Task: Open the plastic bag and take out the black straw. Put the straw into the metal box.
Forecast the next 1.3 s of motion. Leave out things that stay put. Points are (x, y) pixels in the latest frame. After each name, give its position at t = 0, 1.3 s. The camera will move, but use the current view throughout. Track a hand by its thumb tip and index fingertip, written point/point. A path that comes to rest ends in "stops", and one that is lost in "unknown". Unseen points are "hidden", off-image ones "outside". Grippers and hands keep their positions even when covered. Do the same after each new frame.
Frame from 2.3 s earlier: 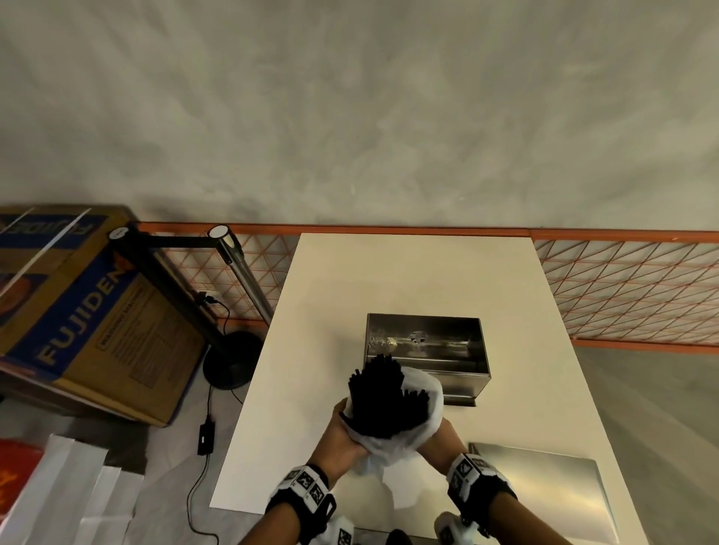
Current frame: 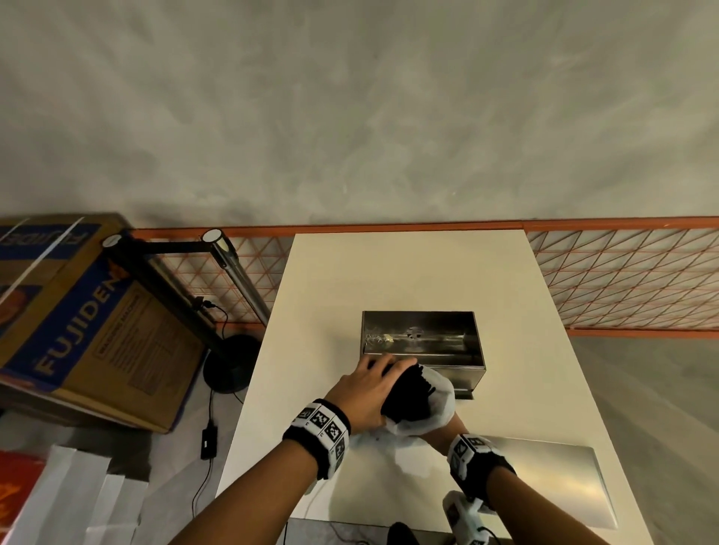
translucent plastic bag: (427, 418) (465, 329)
bundle of black straws: (408, 396) (417, 325)
left hand: (389, 421)/(413, 359) (414, 332)/(421, 301)
right hand: (401, 455)/(400, 420) (441, 331)/(434, 302)

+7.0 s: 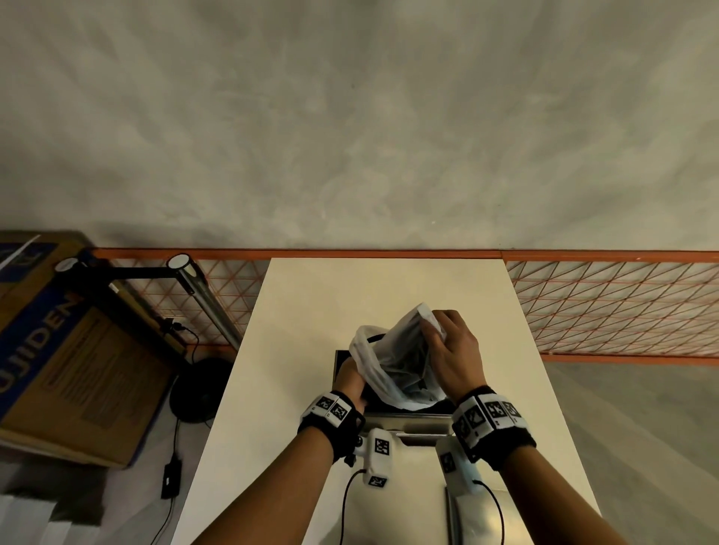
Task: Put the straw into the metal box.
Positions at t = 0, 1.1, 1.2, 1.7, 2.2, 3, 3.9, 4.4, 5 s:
translucent plastic bag: (398, 360) (411, 374) (412, 375) (398, 364) (405, 355) (414, 366) (407, 364) (414, 351) (404, 354)
left hand: (363, 350)/(357, 335) (371, 362)/(377, 367) (371, 364)/(374, 370) (374, 365)/(377, 366) (379, 359)/(382, 365) (397, 395)/(386, 352) (402, 388)/(392, 354) (396, 394)/(376, 352) (392, 389)/(377, 360)
right hand: (427, 319)/(422, 319) (435, 339)/(441, 328) (431, 346)/(443, 345) (413, 335)/(413, 326) (421, 316)/(418, 325) (417, 354)/(433, 338) (413, 399)/(419, 367) (428, 369)/(433, 347) (417, 365)/(416, 354)

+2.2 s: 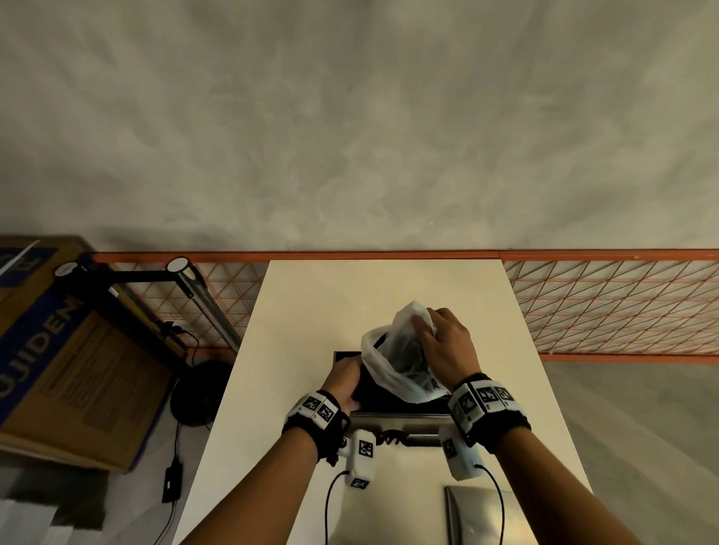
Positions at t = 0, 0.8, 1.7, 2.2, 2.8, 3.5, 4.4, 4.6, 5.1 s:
left hand: (377, 359)/(381, 365) (395, 395)/(384, 353) (400, 388)/(390, 354) (395, 394)/(375, 352) (391, 389)/(375, 360) (392, 388)/(378, 365) (393, 387)/(379, 357) (399, 390)/(389, 362) (407, 410)/(394, 361)
right hand: (418, 316)/(415, 325) (415, 354)/(430, 338) (411, 399)/(417, 367) (426, 368)/(430, 347) (415, 365)/(413, 354) (399, 355)/(405, 342) (422, 346)/(418, 346) (409, 348)/(401, 328) (419, 338)/(408, 316)

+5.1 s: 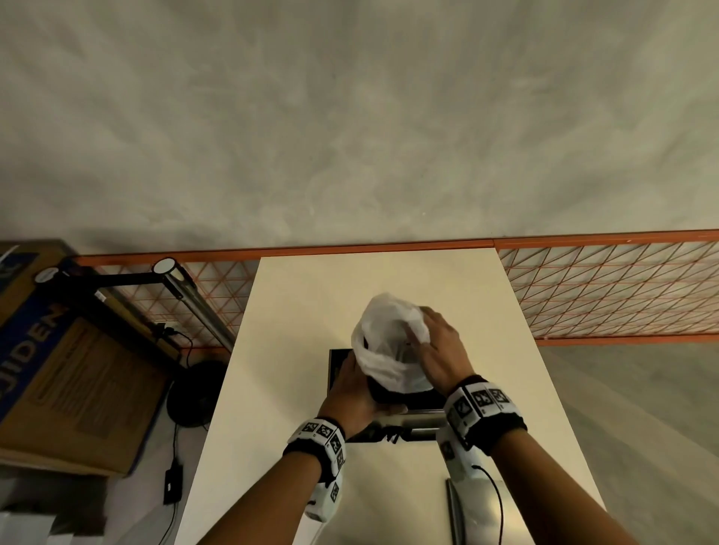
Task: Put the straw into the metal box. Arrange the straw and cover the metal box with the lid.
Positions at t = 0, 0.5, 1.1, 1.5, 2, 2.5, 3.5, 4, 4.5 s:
translucent plastic bag: (390, 343) (385, 359) (390, 338) (337, 343) (234, 487) (244, 535) (259, 473) stops
bundle of black straws: (392, 389) (392, 390) (397, 391) (395, 378) stops
left hand: (406, 407)/(391, 357) (395, 415)/(386, 370) (405, 392)/(377, 337) (318, 362)/(325, 348) (221, 493)/(216, 474) outside/(252, 525) (261, 451)/(266, 433) (409, 411)/(373, 342) (401, 410)/(375, 343)
right hand: (416, 333)/(404, 311) (404, 349)/(396, 338) (411, 308)/(408, 330) (360, 317)/(358, 334) (267, 419)/(264, 393) (302, 532)/(294, 493) (310, 447)/(304, 442) (409, 343)/(415, 322) (383, 356)/(385, 347)

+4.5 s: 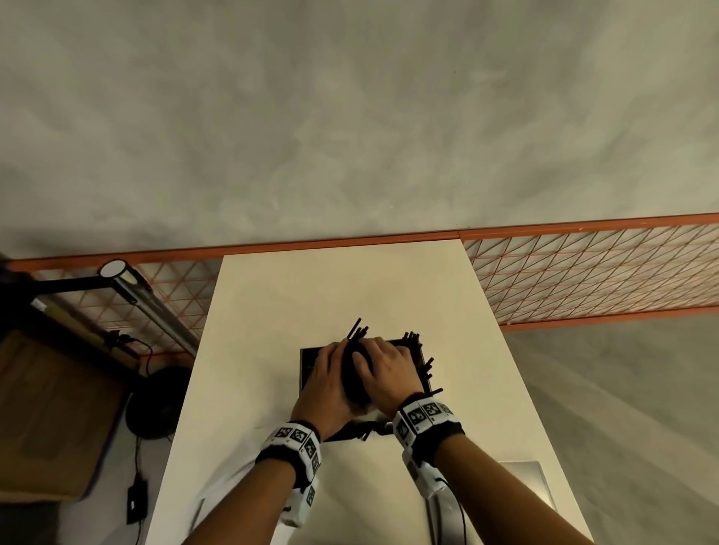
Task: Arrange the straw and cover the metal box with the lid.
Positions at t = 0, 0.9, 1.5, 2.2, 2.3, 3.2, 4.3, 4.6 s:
bundle of black straws: (368, 369) (383, 368) (381, 366) stops
right hand: (355, 353)/(357, 343) (415, 336)/(416, 323) (399, 367)/(406, 364) (389, 399)/(391, 372) (390, 400)/(389, 374) (401, 379)/(397, 369) (379, 389)/(379, 366) (392, 364)/(387, 350)

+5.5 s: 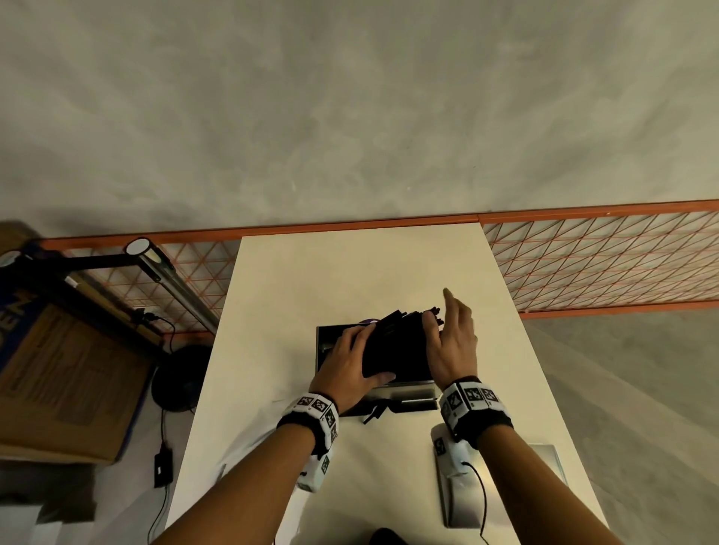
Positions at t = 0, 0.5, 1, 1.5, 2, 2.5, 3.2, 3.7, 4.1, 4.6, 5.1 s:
bundle of black straws: (399, 346) (396, 346) (402, 346) (396, 341) (391, 339) (392, 338) (387, 336) (391, 338) (392, 344) stops
left hand: (393, 373)/(375, 324) (391, 371)/(367, 322) (394, 373)/(370, 325) (394, 377)/(361, 320) (384, 365)/(360, 321) (384, 367)/(358, 321) (384, 370)/(356, 317) (374, 360)/(360, 319) (379, 362)/(368, 320) (393, 382)/(368, 320) (396, 381)/(368, 319)
right hand: (428, 315)/(442, 295) (419, 314)/(422, 297) (437, 379)/(436, 372) (401, 359)/(403, 349) (403, 359)/(401, 339) (390, 367)/(392, 329) (398, 332)/(404, 319) (397, 332)/(404, 322) (416, 327)/(417, 315) (425, 320)/(419, 313) (396, 394)/(410, 322)

